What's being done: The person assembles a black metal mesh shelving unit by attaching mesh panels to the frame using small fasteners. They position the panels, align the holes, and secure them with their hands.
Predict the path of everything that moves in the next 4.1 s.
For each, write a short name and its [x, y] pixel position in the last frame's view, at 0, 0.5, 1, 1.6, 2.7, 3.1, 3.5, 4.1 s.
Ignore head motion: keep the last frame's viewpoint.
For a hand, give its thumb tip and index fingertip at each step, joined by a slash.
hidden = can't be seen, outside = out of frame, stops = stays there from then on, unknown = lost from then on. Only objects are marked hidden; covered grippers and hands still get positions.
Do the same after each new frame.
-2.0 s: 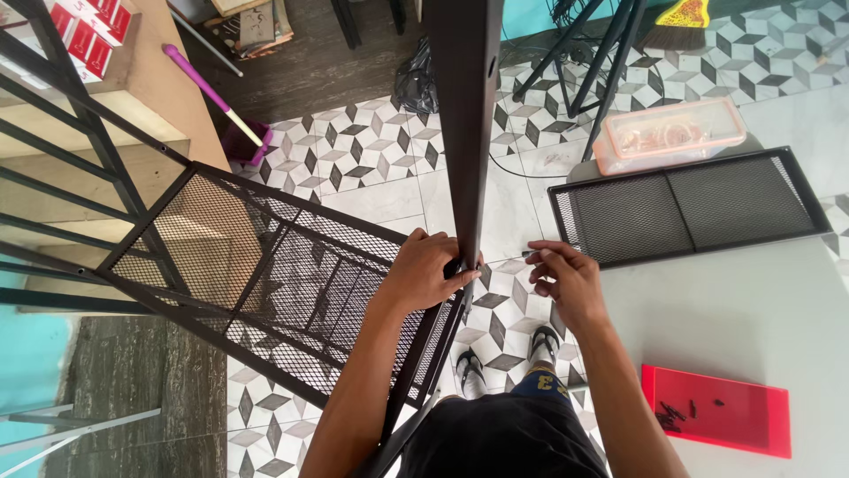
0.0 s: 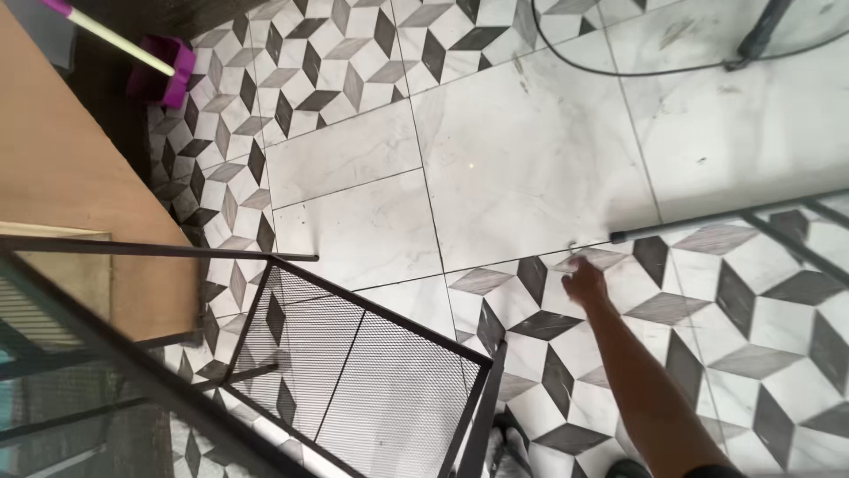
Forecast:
right hand: [561, 276]/[567, 262] [570, 292]/[575, 280] [504, 454]/[504, 462] outside unknown

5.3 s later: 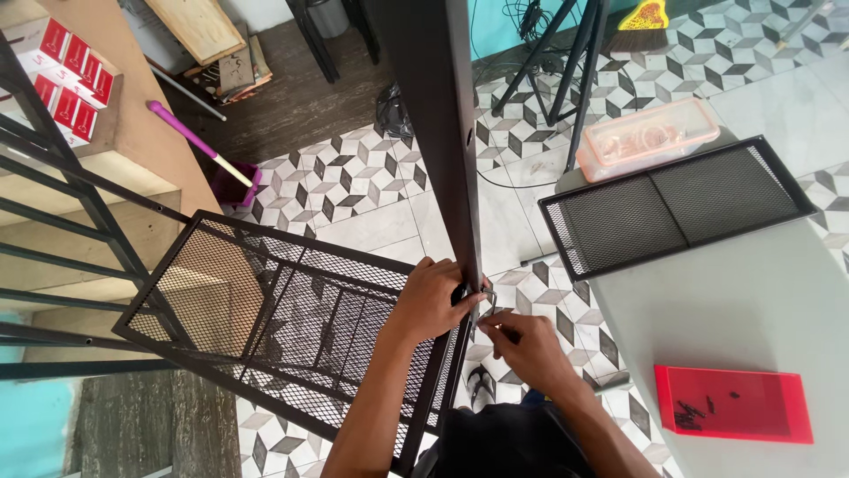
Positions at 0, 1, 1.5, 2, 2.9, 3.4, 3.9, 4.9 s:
small silver hex key: [492, 304] [495, 286] [492, 302] [492, 297] [492, 298] [492, 298] [496, 283] [489, 297]
right hand: [486, 329]/[480, 327] [512, 270]/[496, 269] [491, 320]/[494, 302] [489, 315]/[488, 305] [497, 315]/[492, 292] [505, 302]/[488, 304] [510, 271]/[512, 264] [498, 306]/[490, 299]

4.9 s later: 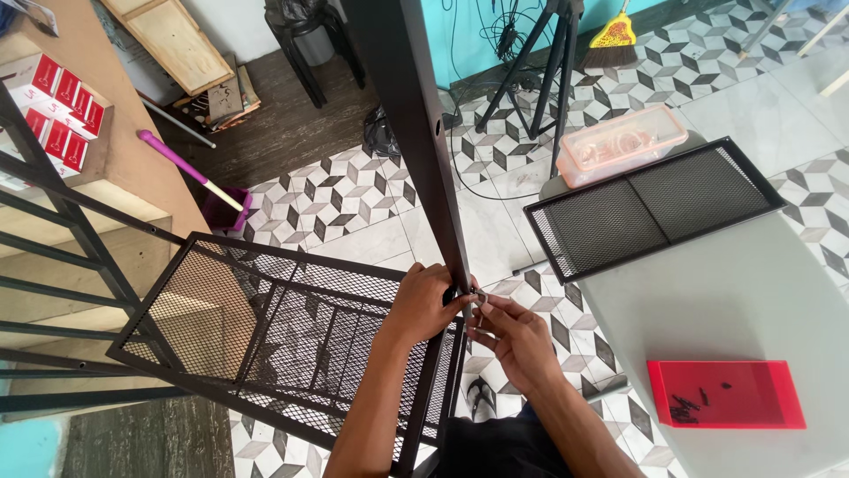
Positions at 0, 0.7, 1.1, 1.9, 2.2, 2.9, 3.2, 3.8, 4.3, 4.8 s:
small silver hex key: [480, 300] [484, 290] [488, 288] [484, 284] [485, 303] [482, 296] [484, 300] [482, 294] [485, 303] [500, 296]
right hand: [490, 308]/[481, 302] [495, 292]/[489, 278] [496, 282]/[487, 282] [496, 282]/[493, 268] [484, 322]/[486, 300] [510, 292]/[500, 290] [488, 306]/[486, 291] [479, 296]/[477, 298] [493, 303]/[489, 301] [517, 307]/[512, 304]

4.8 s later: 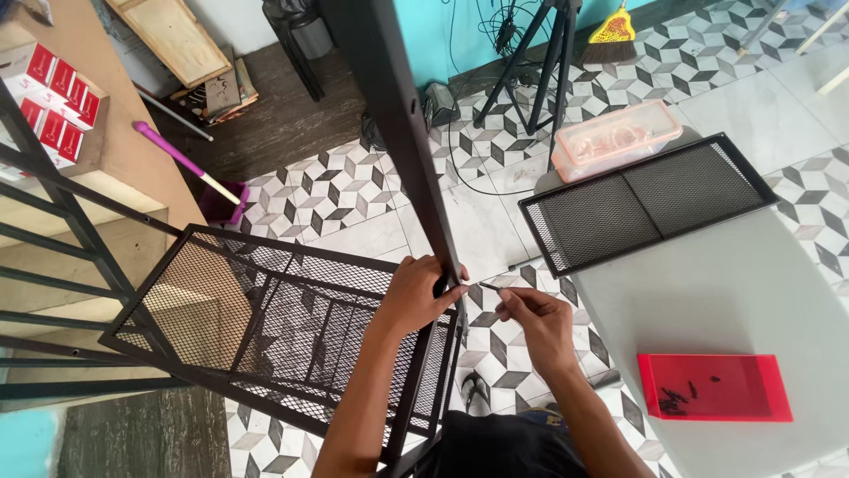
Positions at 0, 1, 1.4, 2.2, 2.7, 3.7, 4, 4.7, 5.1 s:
black metal shelving frame: [348, 345] [358, 329] [358, 329] [358, 329] [345, 334] [357, 352] [362, 346] [373, 344] [366, 341]
black mesh shelf panel: [263, 319] [261, 309] [261, 309] [261, 309] [271, 311] [285, 325] stops
small silver hex key: [488, 287] [713, 368] hidden hidden hidden hidden hidden hidden hidden
small black screw: hidden hidden [710, 353] hidden hidden hidden hidden [531, 360] [525, 361]
left hand: [468, 291]/[461, 282] [658, 364]/[671, 373] [684, 399]/[693, 405] [413, 458]/[423, 448] [324, 387]/[323, 373] [396, 379]/[399, 385] [446, 387]/[438, 404] [536, 379]/[524, 361] [530, 377]/[515, 363]
right hand: [504, 297]/[500, 295] [725, 374]/[712, 378] [714, 350]/[713, 362] [652, 386]/[651, 389] [420, 464]/[419, 434] [494, 386]/[496, 376] [543, 372]/[525, 352] [547, 362]/[536, 366] [536, 360]/[526, 365]

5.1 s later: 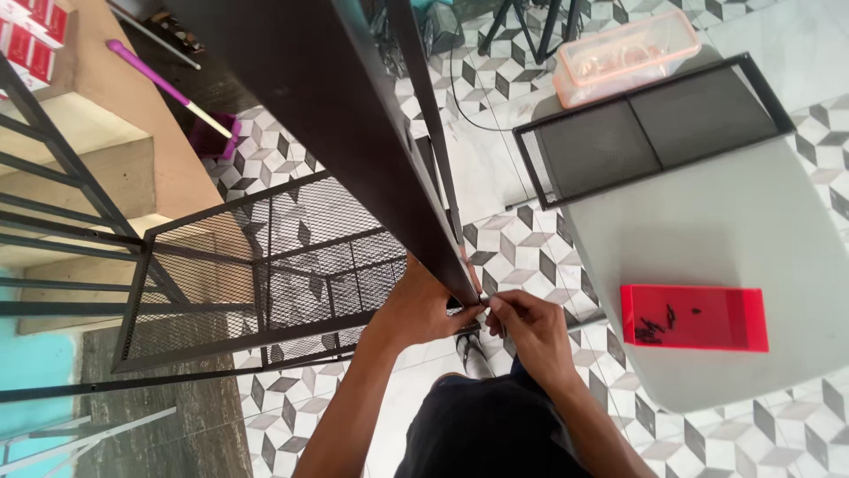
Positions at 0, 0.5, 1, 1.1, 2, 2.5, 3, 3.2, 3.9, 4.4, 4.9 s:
black mesh shelf panel: [269, 263] [267, 268] [268, 268] [270, 266] [271, 270] [278, 280] [283, 280] [288, 286] [287, 288] [282, 287] [292, 289]
right hand: [494, 302]/[486, 307] [492, 303]/[489, 319] [487, 304]/[483, 313] [486, 304]/[481, 308] [492, 319]/[492, 323] [490, 306]/[489, 296] [491, 296]/[487, 286] [498, 308]/[499, 308] [491, 321]/[488, 326] [488, 322]/[487, 325] [487, 300]/[483, 285]

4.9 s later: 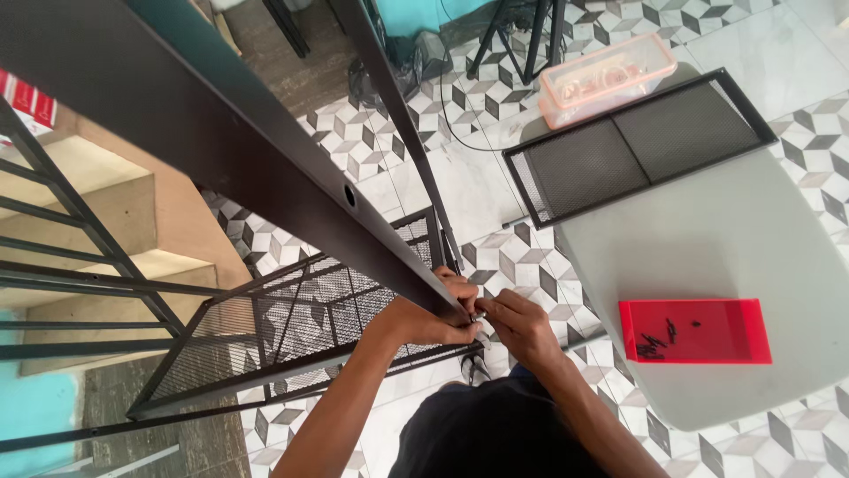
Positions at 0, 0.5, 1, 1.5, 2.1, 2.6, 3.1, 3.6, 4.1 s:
black metal shelving frame: [352, 311] [344, 307] [342, 312] [338, 315] [338, 309] [339, 311] [341, 313] [338, 312] [331, 316]
black mesh shelf panel: [292, 313] [287, 310] [288, 311] [286, 316] [286, 310] [286, 314] [290, 320] [290, 320] [285, 334]
right hand: [485, 315]/[479, 300] [480, 286]/[472, 283] [474, 279]/[473, 255] [476, 293]/[475, 271] [481, 336]/[489, 342] [488, 335]/[480, 322] [484, 313]/[482, 302] [483, 305]/[473, 291] [481, 308]/[466, 299]

